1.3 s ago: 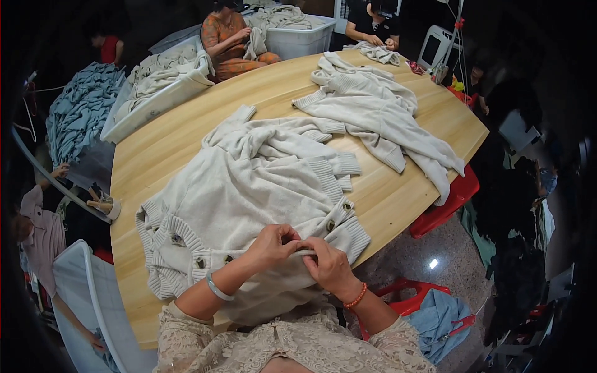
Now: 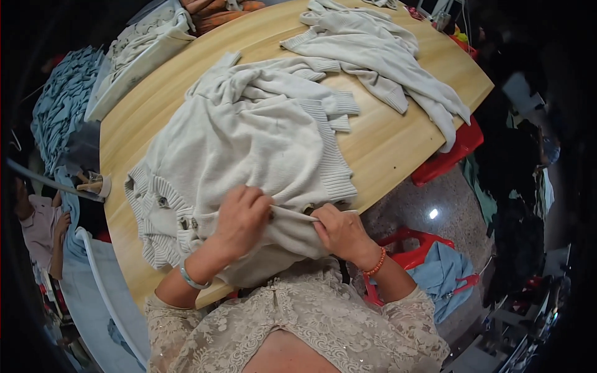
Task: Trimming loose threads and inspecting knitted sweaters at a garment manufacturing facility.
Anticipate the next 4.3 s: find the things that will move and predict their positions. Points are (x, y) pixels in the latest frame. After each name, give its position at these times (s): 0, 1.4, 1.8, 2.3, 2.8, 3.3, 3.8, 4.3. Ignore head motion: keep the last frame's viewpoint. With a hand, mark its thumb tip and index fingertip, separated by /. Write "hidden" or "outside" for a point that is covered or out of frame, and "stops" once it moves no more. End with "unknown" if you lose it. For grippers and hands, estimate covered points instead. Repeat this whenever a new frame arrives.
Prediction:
cream buttoned knit cardigan: (257, 177) (250, 163) (242, 166) (252, 167) (262, 180) (257, 166) (245, 174) (238, 176)
left hand: (269, 213)/(271, 205) (294, 201)/(295, 199) (289, 218)/(295, 207) (289, 221)/(291, 216) (320, 214)/(327, 207) (336, 213)/(334, 208) (347, 220)/(347, 208) (339, 211)/(342, 205)
right hand: (315, 224)/(317, 218) (303, 222)/(309, 202) (300, 223)/(301, 204) (308, 228)/(304, 221) (347, 227)/(349, 219) (345, 225)/(348, 218) (353, 221)/(354, 200) (359, 216)/(348, 205)

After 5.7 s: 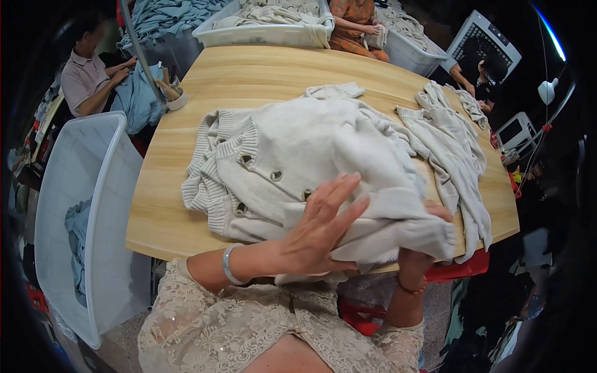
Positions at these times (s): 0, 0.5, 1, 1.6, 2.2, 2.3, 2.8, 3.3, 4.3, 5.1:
cream buttoned knit cardigan: (382, 200) (415, 203) (440, 177) (398, 154) hidden hidden hidden hidden hidden hidden
cream buttoned knit cardigan: (289, 149) (289, 149) (289, 149) (289, 149) (310, 159) (295, 161) (298, 164) (299, 160) (336, 171) (318, 160)
left hand: (352, 267)/(369, 198) (400, 198)/(421, 160) (422, 294)/(437, 252) (406, 64)/(416, 81) (258, 180)/(272, 163) (256, 170)/(268, 160) (268, 156)/(274, 152) (281, 160)/(280, 156) (242, 170)/(245, 142) (255, 196)/(256, 179)
right hand: (411, 228)/(424, 210) (397, 259)/(426, 216) (448, 248)/(465, 211) (457, 193)/(455, 179) (361, 241)/(368, 208) (362, 230)/(365, 204) (413, 203)/(413, 193) (410, 165)/(415, 160) (380, 230)/(388, 213) (443, 206)/(442, 196)

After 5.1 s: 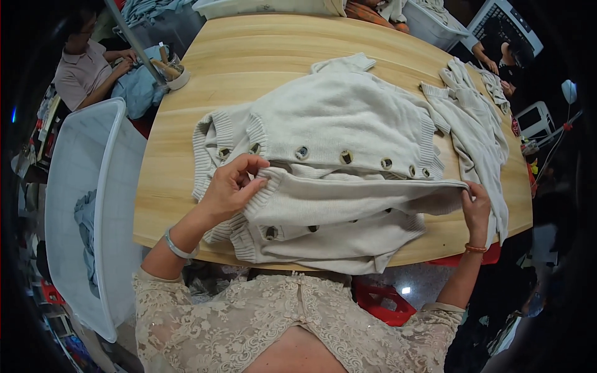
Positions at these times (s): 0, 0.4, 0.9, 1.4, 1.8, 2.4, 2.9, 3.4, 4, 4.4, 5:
cream buttoned knit cardigan: (340, 154) (340, 145) (334, 140) (347, 142) (354, 150) (349, 150) (343, 146) (357, 145) (334, 139) (332, 146) (354, 150)
left hand: (264, 184)/(264, 164) (263, 193)/(264, 183) (258, 152)/(260, 139) (275, 180)/(277, 179) (267, 198)/(279, 179) (263, 183)/(272, 178) (300, 169)/(310, 157) (306, 169)/(306, 167) (306, 183)/(311, 173) (308, 179)/(311, 174) (305, 162)/(306, 153)
right hand: (465, 192)/(464, 182) (277, 200)/(276, 176) (274, 200)/(276, 189) (280, 202)/(282, 179) (281, 206)/(285, 178) (295, 197)/(282, 183) (310, 195)/(306, 186) (311, 195)/(311, 185) (321, 190)/(317, 171) (329, 192)/(317, 177) (348, 195)/(349, 188)

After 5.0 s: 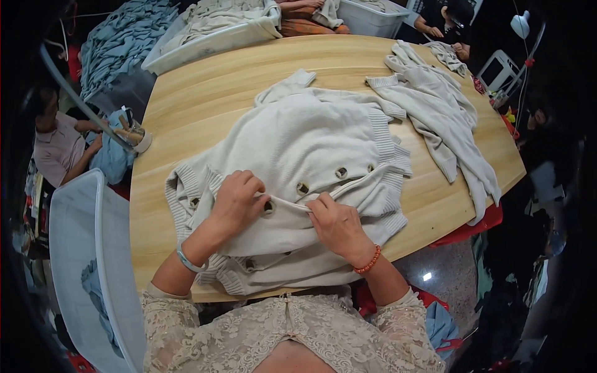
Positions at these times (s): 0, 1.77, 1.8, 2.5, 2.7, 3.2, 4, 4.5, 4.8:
cream buttoned knit cardigan: (298, 173) (298, 175) (298, 175) (285, 174) (288, 170) (285, 173) (292, 184) (295, 175) (302, 174)
left hand: (263, 195)/(261, 187) (287, 210)/(298, 208) (288, 211)/(299, 210) (307, 217)/(314, 204) (313, 220)/(309, 216) (306, 232)/(314, 216) (299, 226)/(300, 222) (340, 212)/(347, 201) (346, 216)/(342, 217)
right hand: (312, 214)/(311, 207) (315, 219)/(305, 210) (314, 222)/(304, 213) (312, 239)/(311, 230) (317, 238)/(315, 228) (318, 233)/(320, 212) (322, 239)/(320, 228) (350, 234)/(351, 227) (349, 236)/(349, 227)

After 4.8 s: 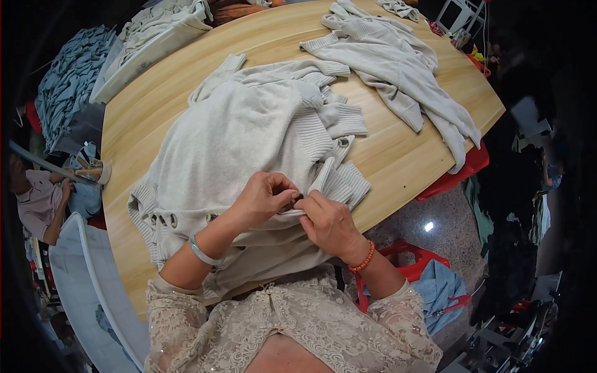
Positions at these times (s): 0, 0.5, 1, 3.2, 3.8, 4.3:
left hand: (296, 195)/(294, 196) (284, 216)/(292, 202) (271, 212)/(279, 203) (315, 179)/(312, 182) (310, 192)/(316, 185) (302, 193)/(310, 190)
right hand: (304, 216)/(300, 206) (299, 218)/(299, 193) (302, 215)/(289, 198) (319, 205)/(319, 176) (336, 199)/(323, 187) (328, 206)/(316, 198)

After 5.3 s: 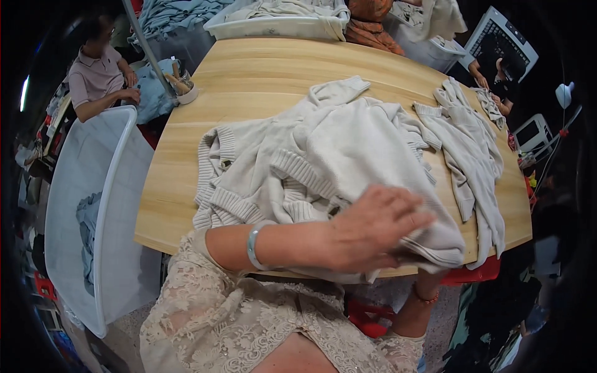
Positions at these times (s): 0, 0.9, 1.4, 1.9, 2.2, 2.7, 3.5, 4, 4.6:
cream buttoned knit cardigan: (373, 177) (396, 85) (445, 143) stops
cream buttoned knit cardigan: (261, 173) (261, 173) (261, 173) (295, 176) (299, 166) (332, 173) (316, 173) (303, 176) (300, 176)
left hand: (387, 253)/(426, 209) outside/(358, 10) (272, 181)/(281, 158) (260, 238)/(274, 221) (233, 138)/(238, 129) (218, 197)/(227, 179) (234, 209)/(231, 204) (242, 206)/(243, 201) (239, 188)/(240, 180)
right hand: (410, 239)/(422, 221) (452, 220)/(457, 207) (388, 214)/(392, 193) (384, 223)/(378, 205) (408, 181)/(402, 168) (413, 165)/(413, 153) (446, 181)/(444, 184) (255, 207)/(251, 191) (251, 216)/(250, 207)

